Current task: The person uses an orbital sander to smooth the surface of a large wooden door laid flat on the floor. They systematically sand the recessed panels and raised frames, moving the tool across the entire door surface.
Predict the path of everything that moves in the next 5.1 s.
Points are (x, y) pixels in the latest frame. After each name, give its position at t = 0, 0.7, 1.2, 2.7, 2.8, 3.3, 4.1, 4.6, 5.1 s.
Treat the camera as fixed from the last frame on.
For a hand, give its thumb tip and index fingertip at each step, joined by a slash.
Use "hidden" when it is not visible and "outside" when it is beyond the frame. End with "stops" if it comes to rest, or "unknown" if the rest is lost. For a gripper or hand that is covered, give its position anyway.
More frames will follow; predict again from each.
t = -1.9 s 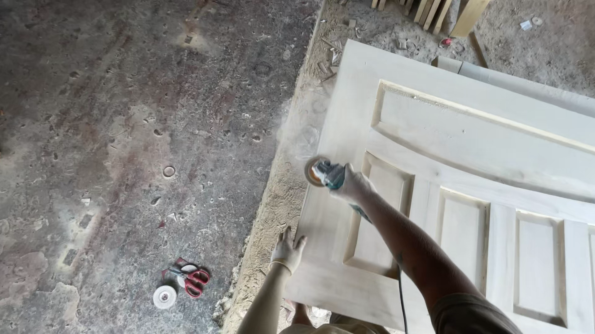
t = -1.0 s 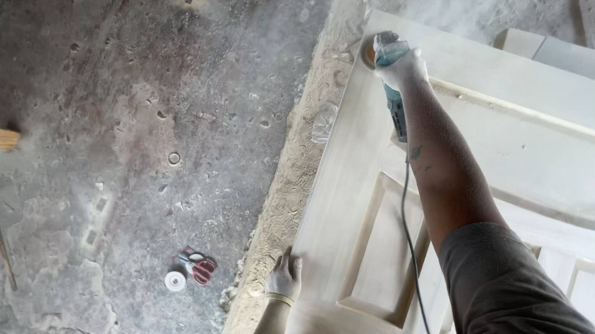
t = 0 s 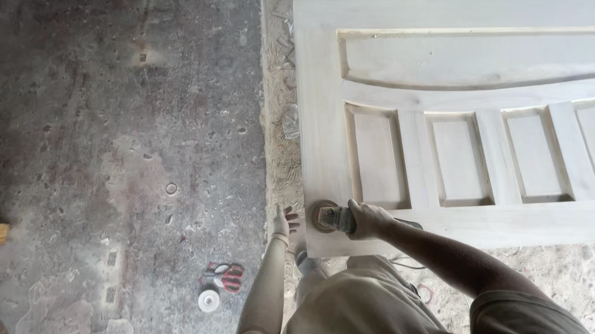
teal corded disc sander: (344, 219) (340, 75) (343, 34) (345, 99) (343, 85) (344, 29) (346, 131) (350, 204) (337, 127)
left hand: (277, 202)/(294, 205) (318, 186)/(300, 186) (308, 185)/(296, 185) (302, 183)/(293, 185) (303, 183)/(294, 186) (305, 197)/(292, 202) (291, 175)/(290, 174) (297, 201)/(296, 201) (308, 190)/(295, 187)
right hand: (350, 232)/(354, 209) (336, 83)/(341, 74) (340, 53)/(349, 33) (346, 115)/(357, 92) (344, 99)/(355, 74) (340, 44)/(358, 24) (351, 147)/(357, 119) (357, 218)/(360, 194) (340, 143)/(350, 121)

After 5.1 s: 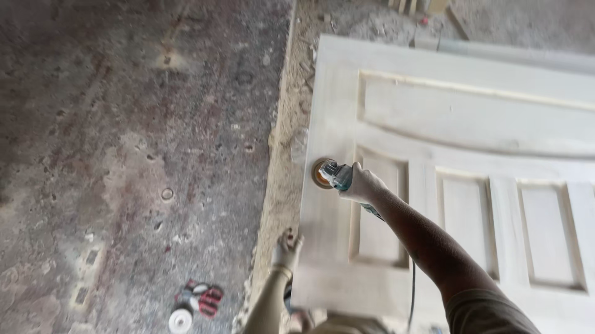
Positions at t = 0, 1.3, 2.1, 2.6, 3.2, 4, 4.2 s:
teal corded disc sander: (341, 178) (336, 155) (335, 268) (459, 287) (513, 284) (396, 277) (401, 279)
left hand: (303, 237)/(290, 229) (302, 234)/(298, 240) (284, 237)/(279, 233) (320, 243)/(294, 222) (330, 230)/(309, 215) (331, 222)/(342, 232) (340, 235)/(344, 244)
right hand: (343, 196)/(356, 173) (337, 172)/(348, 152) (333, 287)/(351, 271) (450, 302)/(472, 294) (497, 284)/(516, 288) (394, 293)/(412, 284) (394, 293)/(418, 285)

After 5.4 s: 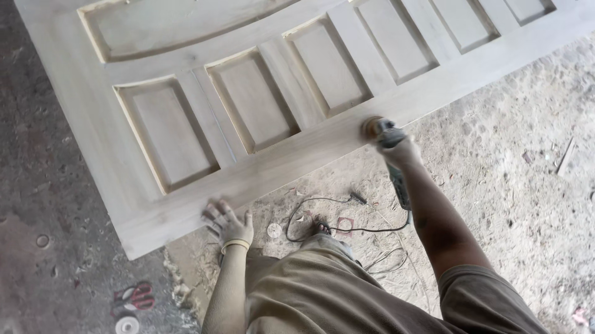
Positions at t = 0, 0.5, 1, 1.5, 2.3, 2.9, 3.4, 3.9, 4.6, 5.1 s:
teal corded disc sander: (391, 140) (337, 158) (205, 201) (169, 207) (225, 185) (318, 143) (393, 122) (324, 147) (310, 152) (264, 183)
left hand: (249, 210)/(220, 200) (313, 212)/(291, 201) (238, 205)/(235, 197) (198, 203)/(204, 198) (190, 216)/(179, 207) (237, 181)/(212, 158) (237, 176)/(211, 159) (234, 170)/(216, 155) (215, 187)/(204, 165) (212, 178)/(206, 166)
right hand: (378, 149)/(407, 144) (322, 168)/(353, 151) (200, 222)/(216, 196) (164, 226)/(175, 196) (225, 201)/(242, 180) (310, 158)/(333, 144) (381, 130)/(410, 126) (314, 157)/(338, 147) (296, 162)/(325, 158) (261, 201)/(280, 186)

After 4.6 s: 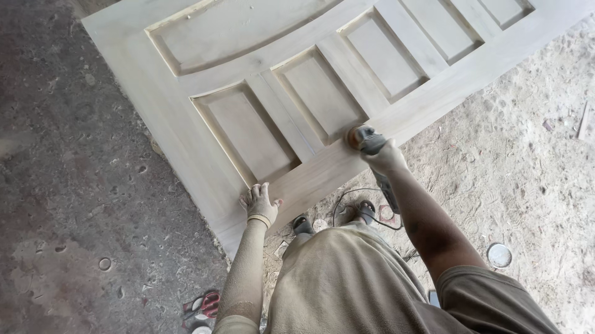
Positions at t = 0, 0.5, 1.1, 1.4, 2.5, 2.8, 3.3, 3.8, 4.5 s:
teal corded disc sander: (372, 146) (338, 184) (412, 128) (446, 93) (369, 140) (350, 160) (418, 99) (471, 66) (395, 125)
left hand: (281, 200)/(266, 182) (277, 191)/(267, 182) (298, 181)/(278, 170) (302, 178)/(276, 175) (290, 175)/(276, 165) (290, 172)/(274, 164) (339, 180)/(309, 164) (340, 186)/(307, 173) (346, 191)/(310, 168)
right hand: (362, 157)/(386, 148) (340, 200)/(352, 183) (406, 140)/(423, 129) (439, 106)/(458, 96) (374, 155)/(381, 139) (356, 176)/(363, 156) (413, 114)/(431, 100) (465, 78)/(484, 66) (405, 136)/(407, 119)

